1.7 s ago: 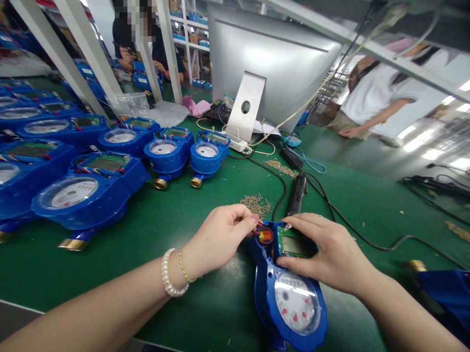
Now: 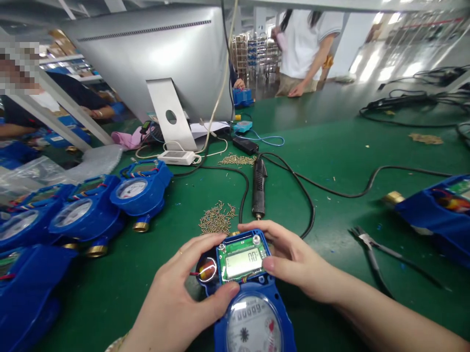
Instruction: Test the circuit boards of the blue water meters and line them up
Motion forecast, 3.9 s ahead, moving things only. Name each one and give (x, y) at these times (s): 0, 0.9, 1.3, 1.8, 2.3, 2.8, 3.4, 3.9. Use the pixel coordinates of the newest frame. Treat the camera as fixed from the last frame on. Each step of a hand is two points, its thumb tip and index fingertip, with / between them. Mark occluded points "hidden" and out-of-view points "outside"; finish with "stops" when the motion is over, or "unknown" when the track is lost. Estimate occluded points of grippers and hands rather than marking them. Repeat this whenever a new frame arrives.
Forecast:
blue water meter: (250, 301) (250, 307) (248, 308) (248, 308) (250, 306) (248, 309) (244, 299) (248, 278)
black electric screwdriver: (258, 187) (258, 187) (258, 187) (258, 187) (258, 187) (258, 187) (306, 142) (273, 149)
left hand: (229, 276)/(224, 240) (229, 277)/(221, 240) (221, 285)/(222, 235) (231, 284)/(230, 239) (241, 282)/(238, 239) (244, 292)/(243, 246) (243, 294)/(239, 243) (253, 299)/(239, 241)
right hand: (260, 264)/(245, 230) (264, 265)/(248, 227) (262, 268)/(248, 227) (262, 269)/(248, 228) (264, 270)/(249, 230) (253, 178)/(266, 164) (302, 128)/(291, 133) (248, 149)/(259, 143)

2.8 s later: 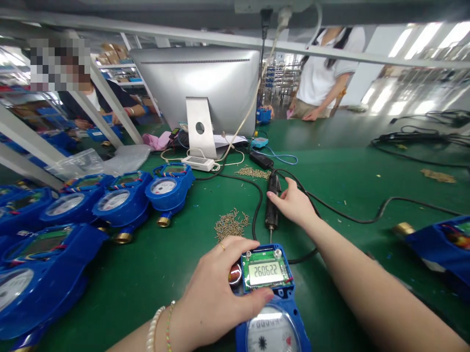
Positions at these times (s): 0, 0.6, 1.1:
blue water meter: (269, 308) (265, 298) (267, 282)
black electric screwdriver: (272, 200) (328, 168) (301, 171)
left hand: (265, 293)/(264, 251) (264, 295)/(260, 248) (270, 302)/(260, 247)
right hand: (270, 192)/(283, 181) (324, 156)/(314, 158) (277, 168)/(285, 164)

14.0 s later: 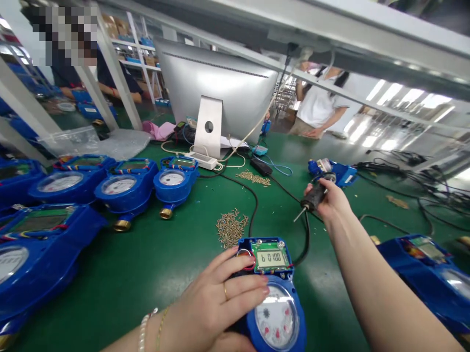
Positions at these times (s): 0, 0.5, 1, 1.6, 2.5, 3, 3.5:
blue water meter: (272, 293) (275, 293) (279, 290) (277, 295) hidden hidden (118, 263)
black electric screwdriver: (317, 194) (285, 209) stops
left hand: outside/(268, 293) (238, 272)/(246, 255) (242, 259)/(256, 256) (235, 271)/(226, 245) unknown
right hand: (316, 175)/(309, 176) (291, 202)/(290, 201) (290, 240)/(271, 232) (284, 258)/(268, 240) (302, 235)/(278, 232) (291, 239)/(272, 236) (295, 239)/(271, 239)

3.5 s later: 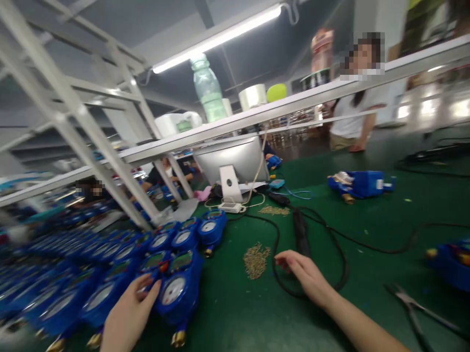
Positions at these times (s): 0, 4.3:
blue water meter: (178, 286) (185, 295)
left hand: (160, 276)/(154, 273) (276, 322)/(278, 317)
right hand: (283, 256)/(273, 262) (242, 214)/(244, 216)

